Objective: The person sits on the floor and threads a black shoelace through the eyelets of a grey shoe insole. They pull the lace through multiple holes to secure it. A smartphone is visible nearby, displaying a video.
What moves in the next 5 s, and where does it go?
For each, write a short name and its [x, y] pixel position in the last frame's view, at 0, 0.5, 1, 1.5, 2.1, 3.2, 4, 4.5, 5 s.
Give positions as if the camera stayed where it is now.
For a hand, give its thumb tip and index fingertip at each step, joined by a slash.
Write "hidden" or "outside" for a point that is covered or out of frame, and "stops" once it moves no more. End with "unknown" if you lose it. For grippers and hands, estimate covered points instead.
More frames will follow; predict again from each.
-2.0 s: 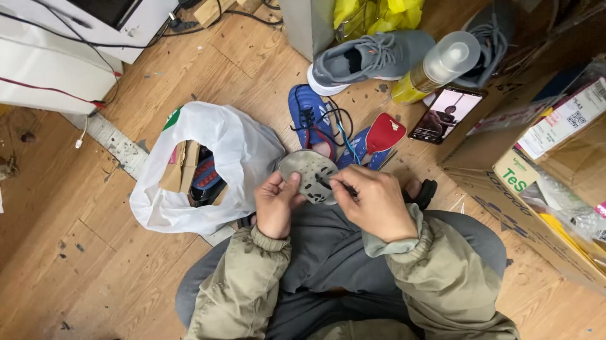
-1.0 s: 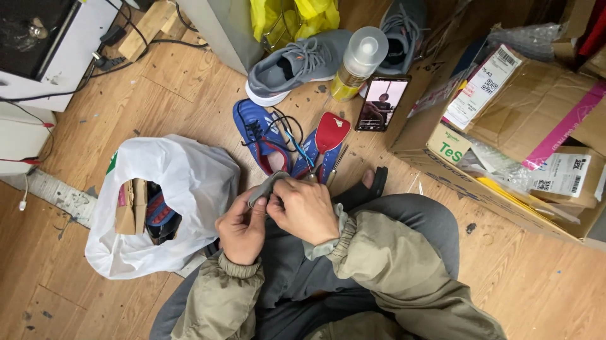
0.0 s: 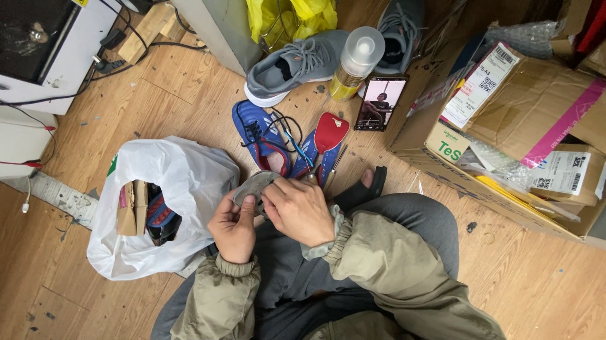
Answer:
grey perforated insole: [256, 186] [264, 207] [264, 218] [265, 214] [272, 220] [256, 242] [242, 238] [262, 233] [256, 233]
black shoelace: [262, 204] [282, 206] [278, 221] [280, 223] [270, 215] [235, 249] [268, 206] [263, 220] [270, 197]
left hand: [248, 198]/[246, 189] [255, 207]/[241, 190] [252, 214]/[240, 198] [250, 210]/[237, 196] [264, 216]/[249, 201] [246, 224]/[248, 199] [233, 224]/[228, 198] [252, 216]/[245, 197] [239, 220]/[230, 202]
right hand: [263, 197]/[274, 204] [283, 164]/[274, 164] [263, 205]/[259, 205] [266, 204]/[263, 201] [274, 183]/[273, 186] [276, 203]/[279, 206] [306, 182]/[294, 183] [271, 237]/[280, 227] [288, 170]/[290, 184]

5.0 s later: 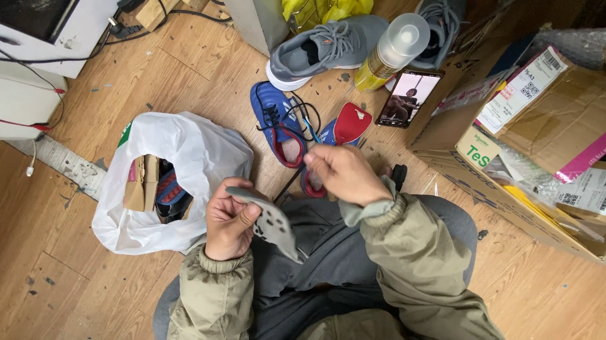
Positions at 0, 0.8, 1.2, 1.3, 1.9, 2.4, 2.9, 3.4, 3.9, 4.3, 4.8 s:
grey perforated insole: [271, 221] [224, 192] [245, 190] [250, 187] [275, 192] [281, 199] [281, 195] [287, 200] [283, 196] [274, 202] [273, 196]
black shoelace: [289, 184] [301, 167] [342, 155] [344, 146] [276, 194] [282, 198] [280, 198] [285, 201] [283, 199] [275, 205] [278, 198]
left hand: [254, 205]/[246, 186] [212, 189]/[195, 177] [229, 192]/[216, 172] [231, 192]/[223, 168] [259, 187]/[251, 177] [267, 188]/[259, 180] [265, 187]/[257, 185] [272, 188]/[264, 184] [270, 184]/[267, 184] [261, 183]/[265, 184] [256, 182]/[258, 184]
right hand: [311, 158]/[311, 172] [374, 149]/[363, 150] [438, 158]/[431, 141] [428, 155]/[425, 134] [296, 171]/[293, 180] [289, 193]/[301, 192] [294, 186]/[301, 192] [290, 196]/[295, 192] [288, 186]/[287, 192] [280, 187]/[282, 195] [281, 180]/[282, 190]

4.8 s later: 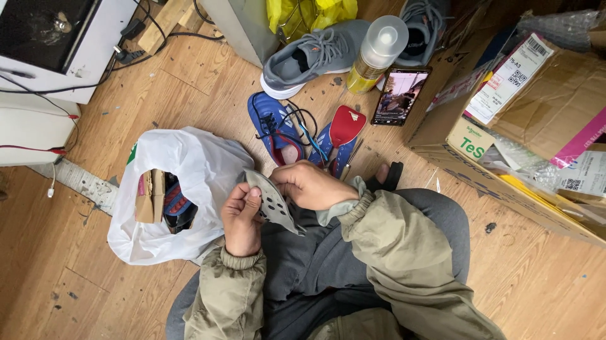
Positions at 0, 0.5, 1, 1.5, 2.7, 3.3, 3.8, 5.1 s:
grey perforated insole: [271, 201] [273, 204] [267, 195] [266, 190] [263, 180] [261, 178] [264, 180] [276, 178]
black shoelace: [273, 203] [273, 204] [267, 196] [261, 205] [270, 204] [268, 202] [272, 204] [251, 222]
left hand: [254, 190]/[257, 191] [253, 193]/[257, 192] [247, 187]/[250, 189] [246, 188]/[250, 192] [256, 194]/[259, 186] [257, 193]/[258, 182] [258, 192]/[262, 183] [260, 180]/[265, 175]
right hand: [275, 186]/[276, 195] [274, 191]/[269, 192] [283, 165]/[257, 156] [258, 195]/[249, 191] [259, 188]/[259, 191] [265, 189]/[256, 192] [260, 191]/[259, 198] [293, 276]/[284, 278]

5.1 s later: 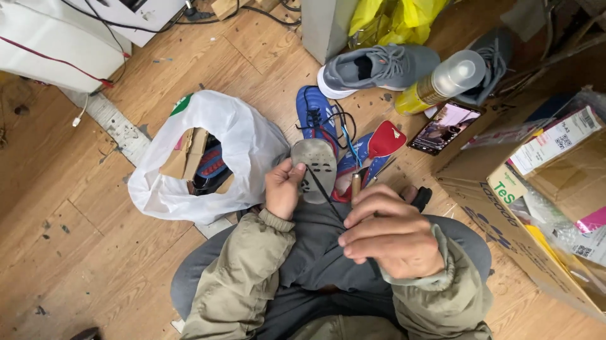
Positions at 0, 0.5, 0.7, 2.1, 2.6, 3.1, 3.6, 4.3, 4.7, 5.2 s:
grey perforated insole: [315, 169] [318, 168] [326, 171] [332, 173] [320, 176] [317, 199] [313, 200] [316, 212] [315, 230] [314, 234]
black shoelace: [326, 195] [339, 193] [329, 177] [337, 183] [332, 183] [317, 214] [322, 211] [320, 180] stops
left hand: [300, 167]/[306, 163] [305, 166]/[307, 164] [310, 171]/[314, 165] [318, 179]/[324, 164] [300, 175]/[299, 164] [305, 183]/[308, 179] [301, 180]/[306, 178] [307, 190]/[312, 189] [310, 208]/[316, 205] [307, 217]/[315, 211]
right hand: [361, 255]/[344, 256] [414, 257]/[403, 255] [350, 185]/[332, 176] [331, 180]/[333, 155] [367, 145]/[355, 135] [323, 174]/[316, 174] [325, 178]/[315, 175] [330, 168]/[321, 168] [346, 161]/[336, 161] [361, 164]/[352, 152]

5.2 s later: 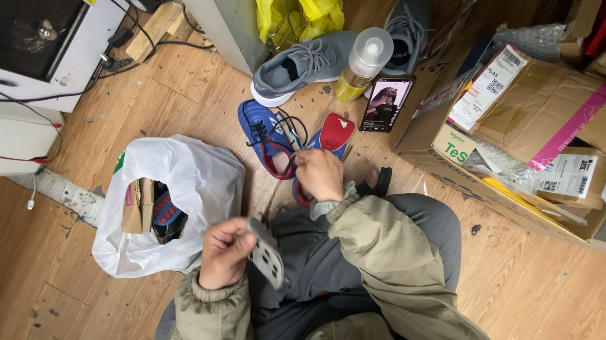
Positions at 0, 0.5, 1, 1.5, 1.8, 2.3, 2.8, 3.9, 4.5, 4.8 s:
grey perforated insole: [266, 253] [255, 235] [276, 215] [276, 213] [276, 212] [274, 210] [275, 218] [271, 207] [269, 206] [265, 202]
black shoelace: [275, 191] [264, 177] [311, 152] [308, 173] [274, 206] [275, 209] [275, 219] [272, 206] [259, 206] [255, 215]
left hand: [255, 239]/[262, 230] [243, 242]/[231, 214] [262, 218]/[257, 200] [262, 213]/[259, 199] [262, 212]/[258, 196] [253, 202]/[255, 200] [254, 202]/[258, 201] [248, 199]/[251, 191] stops
right hand: [307, 166]/[296, 157] [302, 160]/[294, 149] [343, 118]/[340, 109] [317, 128]/[313, 124] [273, 165]/[267, 160] [273, 192]/[267, 189] [273, 197]/[265, 197] [272, 164]/[256, 159] [247, 194]/[248, 196] [243, 202]/[247, 204]

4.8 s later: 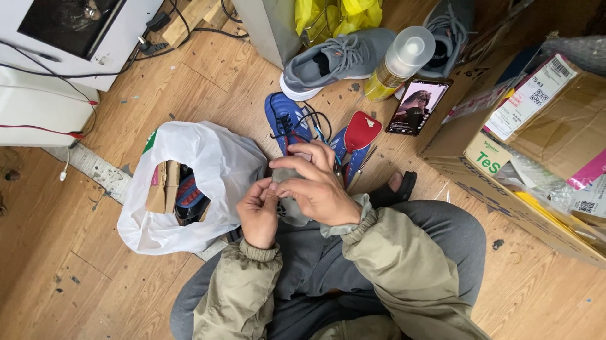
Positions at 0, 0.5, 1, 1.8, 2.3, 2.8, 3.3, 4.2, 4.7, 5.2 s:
grey perforated insole: [289, 194] [289, 192] [300, 198] [293, 187] [294, 189] [285, 184] [290, 186] [288, 179] [287, 182] [286, 186]
black shoelace: [283, 205] [287, 197] [286, 188] [305, 209] [297, 207] [312, 199] [334, 176] [335, 181] [324, 185] [310, 179]
right hand: [273, 190]/[276, 193] [282, 185]/[272, 188] [289, 186]/[288, 185] [283, 200]/[277, 194] [284, 191]/[280, 192] [317, 190]/[305, 197] [347, 174]/[335, 174] [352, 192]/[339, 193] [340, 186]/[331, 188] [321, 181]/[315, 180]

